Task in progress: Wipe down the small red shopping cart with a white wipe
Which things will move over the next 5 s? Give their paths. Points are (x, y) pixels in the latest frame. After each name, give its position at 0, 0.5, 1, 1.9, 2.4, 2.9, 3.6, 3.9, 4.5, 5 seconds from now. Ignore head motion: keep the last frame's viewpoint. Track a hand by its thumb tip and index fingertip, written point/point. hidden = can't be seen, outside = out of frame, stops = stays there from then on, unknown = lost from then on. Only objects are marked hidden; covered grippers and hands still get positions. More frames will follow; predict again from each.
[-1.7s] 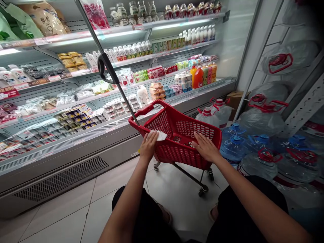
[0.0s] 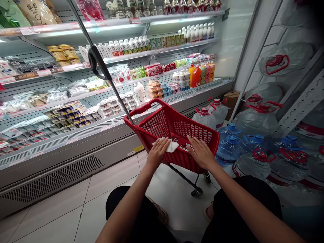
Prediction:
white wipe: (171, 146) (177, 151) (175, 154) (165, 146) (168, 156) (164, 160) (156, 157) (165, 165) (169, 168) (166, 167)
left hand: (164, 149)/(171, 141) (188, 159)/(192, 152) (183, 161)/(187, 151) (162, 149)/(165, 140) (168, 162)/(171, 152) (162, 168)/(167, 158) (152, 166)/(158, 155) (178, 170)/(181, 159) (182, 176)/(187, 165) (159, 171)/(166, 162)
right hand: (188, 148)/(188, 136) (187, 146)/(185, 136) (184, 150)/(183, 138) (172, 157)/(173, 143) (173, 158)/(171, 146) (170, 156)/(168, 143) (174, 158)/(170, 146) (172, 164)/(170, 148) (182, 164)/(179, 147) (185, 164)/(182, 148)

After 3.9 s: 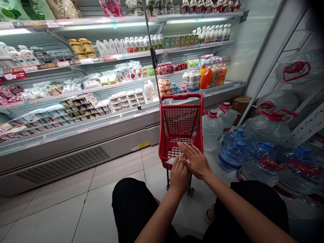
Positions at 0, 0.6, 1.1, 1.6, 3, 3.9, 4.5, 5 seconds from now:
small red shopping cart: (181, 134) (185, 135) (185, 135) (186, 134) (179, 132) (177, 137) (178, 137) (185, 140)
white wipe: (172, 161) (176, 164) (174, 163) (173, 152) (169, 152) (168, 165) (154, 155) (158, 163)
left hand: (185, 167)/(189, 157) (189, 173)/(195, 163) (166, 166)/(174, 158) (173, 157)/(178, 152) (166, 157)/(169, 148) (169, 172)/(172, 161) (153, 161)/(155, 152) (155, 169)/(159, 160)
right hand: (180, 160)/(179, 144) (190, 161)/(188, 145) (193, 162)/(191, 146) (195, 154)/(195, 141) (186, 155)/(182, 143) (172, 157)/(168, 146) (170, 149)/(169, 140) (184, 143)/(180, 135)

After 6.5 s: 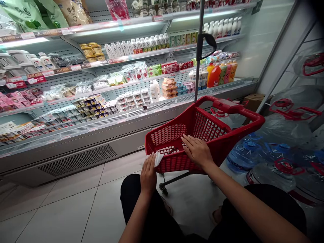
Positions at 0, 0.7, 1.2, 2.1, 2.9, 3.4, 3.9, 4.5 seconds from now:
small red shopping cart: (198, 140) (202, 139) (198, 138) (200, 140) (199, 138) (203, 136) (203, 138) (191, 135)
white wipe: (158, 159) (170, 160) (154, 152) (180, 146) (163, 152) (170, 153) (170, 159) (180, 163)
left hand: (152, 166)/(156, 154) (163, 167)/(168, 155) (150, 158)/(152, 149) (181, 153)/(183, 141) (161, 159)/(162, 149) (179, 156)/(182, 145) (166, 167)/(168, 160) (174, 172)/(179, 160)
right hand: (184, 146)/(182, 137) (192, 145)/(188, 137) (194, 142)/(188, 134) (207, 139)/(203, 131) (195, 138)/(194, 137) (181, 143)/(177, 131) (185, 148)/(182, 134) (179, 142)/(178, 130)

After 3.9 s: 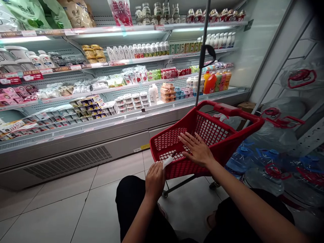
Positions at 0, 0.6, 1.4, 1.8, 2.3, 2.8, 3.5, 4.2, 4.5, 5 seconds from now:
small red shopping cart: (199, 142) (188, 139) (186, 137) (186, 135) (188, 138) (187, 136) (190, 136) (187, 138) (185, 138) (182, 138)
white wipe: (167, 162) (178, 166) (178, 169) (166, 155) (190, 165) (179, 164) (184, 165) (196, 178) (199, 178) (186, 161)
left hand: (163, 170)/(165, 162) (171, 175)/(177, 163) (174, 178)/(181, 168) (162, 158)/(166, 152) (183, 174)/(192, 164) (186, 172)/(191, 161) (179, 171)/(184, 164) (187, 184)/(199, 175) (191, 183)/(204, 178) (183, 167)/(188, 156)
right hand: (182, 152)/(180, 137) (177, 146)/(176, 134) (178, 143)/(176, 134) (176, 145)/(175, 134) (191, 150)/(193, 137) (187, 152)/(187, 140) (198, 156)/(196, 141) (200, 154)/(200, 141) (199, 156)/(199, 142) (193, 154)/(192, 141)

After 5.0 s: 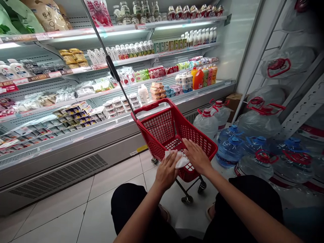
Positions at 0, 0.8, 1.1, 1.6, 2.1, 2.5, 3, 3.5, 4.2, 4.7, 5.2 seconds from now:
small red shopping cart: (174, 138) (177, 138) (176, 138) (177, 139) (177, 141) (178, 141) (180, 143) (176, 139) (175, 138) (176, 138) (173, 139)
white wipe: (179, 160) (179, 151) (176, 145) (170, 142) (170, 146) (168, 145) (166, 144) (172, 145) (173, 150) (171, 154) (165, 162)
left hand: (177, 166)/(181, 154) (177, 156)/(182, 146) (176, 150)/(178, 142) (168, 147)/(171, 139) (168, 151)/(172, 141) (165, 152)/(169, 141) (163, 151)/(167, 140) (172, 150)/(174, 141) (172, 153)/(175, 144) (169, 159)/(172, 151) (164, 166)/(168, 157)
right hand: (186, 152)/(184, 139) (189, 155)/(191, 140) (192, 150)/(193, 137) (194, 149)/(194, 136) (191, 146)/(192, 133) (192, 146)/(192, 133) (196, 146)/(195, 133) (188, 153)/(187, 139) (182, 158)/(180, 144) (179, 159)/(175, 146) (175, 160)/(172, 146)

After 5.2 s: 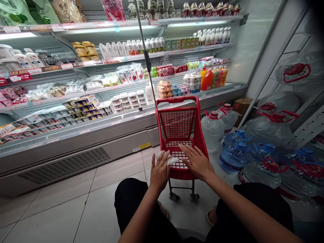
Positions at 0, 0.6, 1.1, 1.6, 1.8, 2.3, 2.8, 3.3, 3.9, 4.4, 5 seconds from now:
small red shopping cart: (181, 138) (180, 137) (180, 137) (179, 138) (181, 138) (183, 138) (183, 140) (187, 143) (189, 142) (190, 141) (187, 141)
white wipe: (171, 160) (174, 165) (164, 159) (157, 160) (159, 159) (158, 157) (155, 152) (175, 148) (178, 153) (176, 156) (175, 160)
left hand: (170, 165)/(174, 156) (174, 174)/(177, 161) (164, 165)/(167, 155) (155, 166)/(157, 155) (159, 165)/(159, 154) (155, 163)/(156, 152) (156, 158)/(156, 146) (175, 155)/(177, 143) (174, 160)/(179, 147) (181, 164)/(184, 150) (174, 164)/(176, 155)
right hand: (182, 160)/(180, 145) (181, 157)/(178, 144) (183, 148)/(180, 137) (180, 148)/(175, 138) (174, 152)/(172, 140) (177, 155)/(179, 139) (187, 148)/(188, 133) (201, 153)/(202, 136) (206, 151)/(208, 134) (173, 172)/(167, 146) (177, 161)/(169, 147)

